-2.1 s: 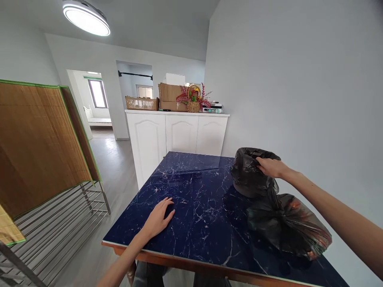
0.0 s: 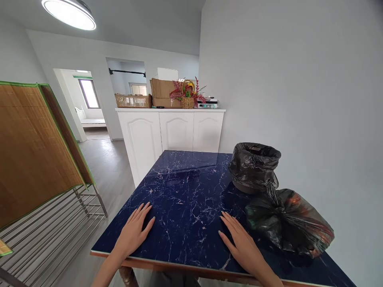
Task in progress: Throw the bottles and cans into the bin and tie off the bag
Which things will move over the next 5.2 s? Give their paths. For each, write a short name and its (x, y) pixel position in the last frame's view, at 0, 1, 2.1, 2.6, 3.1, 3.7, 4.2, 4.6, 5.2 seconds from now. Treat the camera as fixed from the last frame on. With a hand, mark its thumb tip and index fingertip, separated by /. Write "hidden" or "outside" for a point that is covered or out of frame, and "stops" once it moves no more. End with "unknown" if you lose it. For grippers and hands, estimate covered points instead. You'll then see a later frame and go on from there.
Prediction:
loose black plastic bag: (288, 222) (275, 219) (204, 223) (203, 229) (212, 227) (204, 231) (211, 234) (206, 227) (205, 231)
left hand: (153, 220)/(153, 207) (154, 218)/(152, 206) (172, 209)/(172, 210) (179, 211)/(177, 214) (180, 205)/(178, 210) (183, 199)/(184, 203) (175, 214)/(179, 204) (189, 247)/(187, 248) (189, 248)/(193, 235)
right hand: (220, 233)/(220, 216) (269, 218)/(269, 215) (235, 212)/(232, 203) (221, 210)/(218, 209) (252, 205)/(249, 203) (213, 213)/(203, 199) (237, 276)/(236, 281) (227, 248)/(208, 236) (226, 270)/(205, 225)

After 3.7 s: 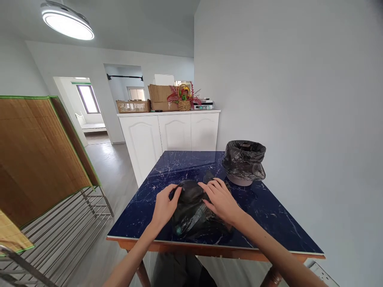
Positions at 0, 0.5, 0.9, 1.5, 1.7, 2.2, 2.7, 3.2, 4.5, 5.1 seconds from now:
loose black plastic bag: (197, 210) (202, 210) (200, 210) (199, 212) (196, 210) (198, 215) (196, 215) (191, 216) (199, 222) (188, 219)
clear plastic bottle with teal cap: hidden (203, 215) (203, 215) (203, 215) (194, 219) (188, 215) (135, 208) (138, 188) (140, 181) (140, 181)
clear plastic bottle with teal cap: hidden hidden hidden hidden hidden hidden hidden hidden (179, 205) (146, 217)
left hand: (180, 188)/(182, 192) (175, 199)/(177, 191) (187, 225)/(186, 227) (187, 225)/(190, 216) (181, 225)/(183, 215) (173, 236)/(166, 208) (123, 203)/(127, 189) (138, 180)/(133, 175) (183, 217)/(176, 195) (141, 206)/(147, 198)
right hand: (205, 198)/(197, 188) (222, 241)/(221, 244) (217, 225)/(203, 218) (217, 242)/(199, 209) (207, 229)/(194, 216) (197, 226)/(188, 206) (190, 233)/(182, 215) (203, 224)/(192, 222) (178, 214)/(176, 193) (187, 218)/(181, 202)

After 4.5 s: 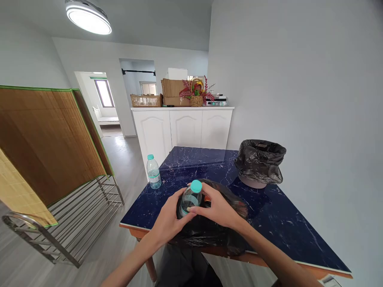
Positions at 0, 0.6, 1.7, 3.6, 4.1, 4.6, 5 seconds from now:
loose black plastic bag: (211, 218) (198, 214) (200, 215) (213, 223) (214, 224) (216, 225) (212, 238)
clear plastic bottle with teal cap: (190, 200) (157, 208) (145, 181) (149, 177) stops
orange soda can: hidden hidden hidden hidden hidden (212, 202) (220, 217)
left hand: (194, 212)/(187, 189) (153, 197)/(159, 190) (153, 178)/(142, 173) unknown
right hand: (190, 209)/(188, 187) (197, 214)/(191, 196) (214, 208)/(201, 202) (240, 221)/(227, 220) unknown

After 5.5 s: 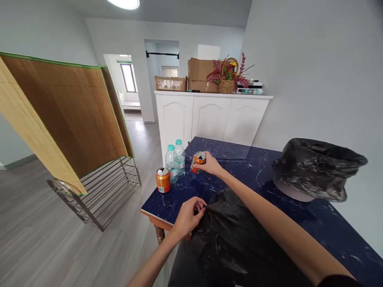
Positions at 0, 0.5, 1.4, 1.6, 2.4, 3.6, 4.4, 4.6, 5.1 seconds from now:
loose black plastic bag: (230, 243) (223, 230) (226, 225) (244, 224) (240, 223) (234, 219) (240, 212) (240, 203) (241, 205)
orange soda can: (198, 163) (188, 160) (191, 155) stops
left hand: (204, 209)/(207, 206) (202, 210)/(204, 207) (205, 195)/(199, 177) (202, 204)/(211, 195) unknown
right hand: (194, 165)/(198, 156) (189, 158)/(190, 153) (252, 248)/(245, 224) (301, 194)/(278, 190) (304, 257)/(282, 243) (256, 214)/(248, 197) (295, 234)/(285, 237) (286, 213)/(280, 219) (259, 214)/(252, 198)

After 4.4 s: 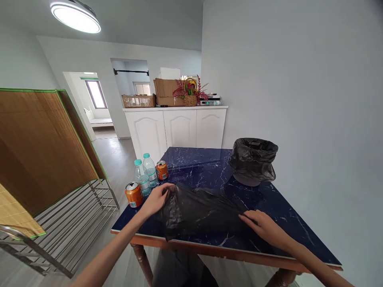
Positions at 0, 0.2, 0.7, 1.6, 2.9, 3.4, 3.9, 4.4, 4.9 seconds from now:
loose black plastic bag: (200, 211) (201, 203) (207, 206) (206, 212) (231, 220) (233, 216) (244, 222) (241, 217) (232, 210)
left hand: (169, 190)/(174, 189) (177, 180)/(182, 169) (195, 203)/(194, 192) (175, 244)/(180, 232) (230, 235)/(236, 212) (214, 240)/(215, 214) (225, 243)/(226, 222) (229, 214)/(238, 202) (213, 217)/(219, 204)
right hand: (241, 217)/(238, 223) (237, 203)/(236, 209) (219, 210)/(216, 197) (183, 251)/(183, 211) (229, 216)/(231, 204) (238, 245)/(221, 225) (269, 244)/(253, 227) (239, 221)/(235, 202) (235, 220)/(229, 206)

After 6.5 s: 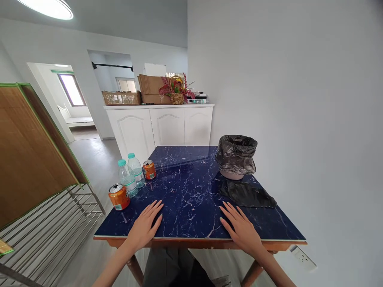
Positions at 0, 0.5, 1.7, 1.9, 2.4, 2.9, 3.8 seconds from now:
small bin lined with a black bag: (236, 156) (236, 156) (221, 161) (218, 161) (187, 176) stops
clear plastic bottle with teal cap: (128, 179) (128, 179) (128, 179) (128, 179) (128, 179) (128, 179) (182, 145)
left hand: (163, 217)/(166, 204) (161, 216)/(164, 204) (160, 219)/(165, 206) (160, 219)/(164, 206) (160, 219)/(164, 209) (126, 163)/(119, 159) (179, 132)/(177, 125)

